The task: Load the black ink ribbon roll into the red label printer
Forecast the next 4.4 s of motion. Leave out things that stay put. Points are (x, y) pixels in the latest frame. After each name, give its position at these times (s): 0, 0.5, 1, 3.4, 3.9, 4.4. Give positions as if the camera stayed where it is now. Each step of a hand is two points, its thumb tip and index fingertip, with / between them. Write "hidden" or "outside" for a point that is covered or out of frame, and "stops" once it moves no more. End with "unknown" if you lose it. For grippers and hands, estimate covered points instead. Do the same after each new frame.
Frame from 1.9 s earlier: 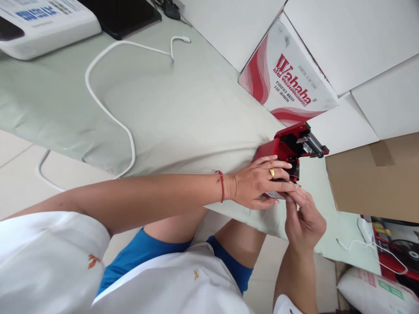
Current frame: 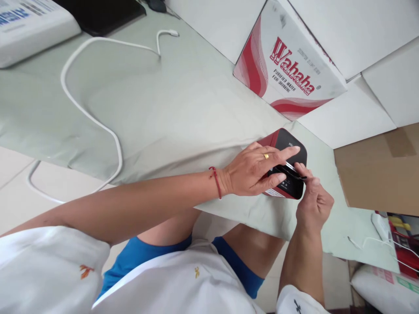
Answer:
black ink ribbon roll: (291, 173) (291, 172) (291, 173) (313, 175) (311, 174) (308, 179)
left hand: (283, 180)/(297, 154) (278, 166)/(287, 157) (268, 161)/(283, 133) (273, 166)/(285, 136) (277, 161)/(285, 136) (276, 161)/(285, 135)
right hand: (314, 179)/(297, 168) (307, 178)/(294, 168) (302, 176)/(294, 167) (311, 172)/(313, 174) (284, 177)/(277, 172) (293, 193)/(287, 188)

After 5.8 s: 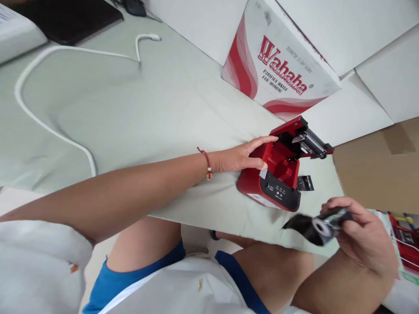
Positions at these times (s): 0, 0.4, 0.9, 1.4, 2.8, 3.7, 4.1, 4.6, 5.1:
red label printer with black lid: (274, 171) (273, 171) (273, 171) (273, 170) (281, 164) (276, 166) (279, 173) (278, 171) (274, 173)
black ink ribbon roll: (323, 227) (290, 174) (283, 167) (281, 165) (282, 193) (294, 200) (297, 181) (294, 182) (283, 190)
left hand: (270, 168)/(280, 140) (268, 169)/(281, 142) (268, 170)/(282, 143) (268, 168)/(282, 142) (271, 209)/(291, 192) (274, 216)/(289, 214) (272, 179)/(287, 163) (265, 176)/(281, 167) (264, 175)/(280, 144)
right hand: (334, 218)/(323, 206) (283, 172)/(285, 164) (291, 174)/(272, 161) (287, 171)/(274, 159) (281, 213)/(280, 192) (310, 201)/(286, 181) (305, 204)/(301, 178) (288, 194)/(298, 176) (275, 213)/(273, 199)

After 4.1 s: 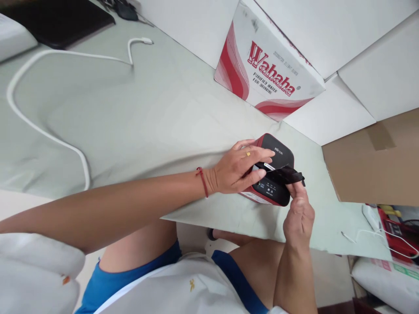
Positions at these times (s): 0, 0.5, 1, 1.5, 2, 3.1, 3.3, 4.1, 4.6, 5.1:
black ink ribbon roll: (285, 175) (283, 177) (272, 184) (269, 176) (273, 172) (302, 184) (306, 180) (305, 181) (295, 174) (296, 185)
left hand: (263, 174)/(276, 159) (257, 173)/(271, 163) (256, 171)/(271, 141) (254, 170)/(267, 131) (255, 170)/(268, 139) (253, 168)/(269, 140) (255, 168)/(269, 140) stops
right hand: (295, 198)/(291, 174) (279, 189)/(289, 172) (267, 208)/(265, 194) (270, 206)/(265, 194) (271, 161)/(266, 155) (279, 188)/(281, 190) (296, 188)/(301, 185) (296, 177)/(299, 175) (287, 178)/(289, 166) (298, 193)/(295, 175)

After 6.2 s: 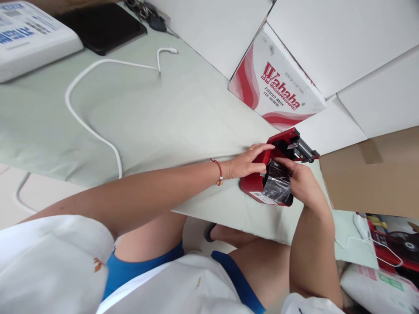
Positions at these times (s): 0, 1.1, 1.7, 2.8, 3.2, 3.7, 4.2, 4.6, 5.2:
black ink ribbon roll: (278, 177) (275, 184) (286, 197) (281, 189) (276, 188) (279, 188) (280, 190) (278, 183) (272, 172)
left hand: (264, 171)/(276, 149) (265, 168)/(275, 153) (273, 208)/(279, 207) (272, 174)/(280, 172) (268, 183)/(281, 163) (264, 177)/(276, 151) (261, 173)/(271, 133) (261, 175)/(274, 139) (260, 172)/(273, 147)
right hand: (278, 176)/(270, 160) (281, 196)/(272, 184) (320, 172)/(328, 158) (288, 188)/(281, 179) (279, 199)/(276, 188) (277, 201)/(273, 191) (278, 203)/(276, 192) (280, 201)/(275, 193) (268, 172)/(266, 167)

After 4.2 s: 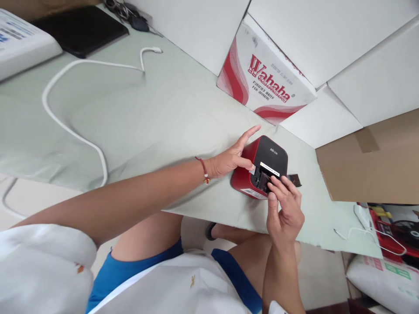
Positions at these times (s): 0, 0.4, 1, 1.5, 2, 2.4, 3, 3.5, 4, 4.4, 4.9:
black ink ribbon roll: (294, 181) (294, 181) (294, 181) (294, 181) (298, 182) (302, 184) (307, 186) (276, 193) (267, 164) (274, 167) (266, 172)
black ink ribbon roll: (264, 181) (260, 173) (262, 166) (303, 191) (274, 209) stops
left hand: (252, 167)/(260, 126) (252, 169)/(264, 132) (251, 167)/(263, 141) (251, 166)/(262, 140) (253, 167)/(263, 141) stops
right hand: (270, 196)/(266, 185) (271, 193)/(265, 186) (262, 166)/(259, 162) (304, 189)/(303, 192) (288, 178)/(288, 172) (278, 173)/(278, 167) (311, 189)/(310, 181) (292, 194)/(281, 186) (265, 160)/(264, 159) (280, 172)/(281, 160) (269, 168)/(268, 162)

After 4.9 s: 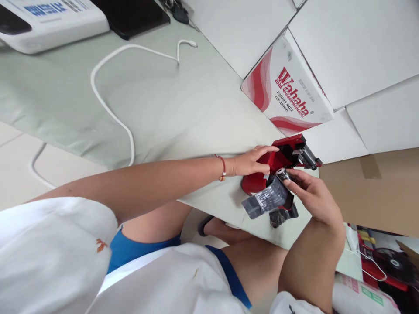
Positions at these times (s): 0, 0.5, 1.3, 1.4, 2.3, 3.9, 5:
black ink ribbon roll: (280, 181) (285, 171) (286, 169) (285, 176) (276, 184) (282, 189) (286, 197)
right hand: (281, 178)/(278, 171) (274, 174)/(273, 177) (284, 178)/(279, 174) (278, 175)/(274, 167) (284, 173)/(295, 157) (264, 207)/(267, 192) (292, 206)/(288, 195)

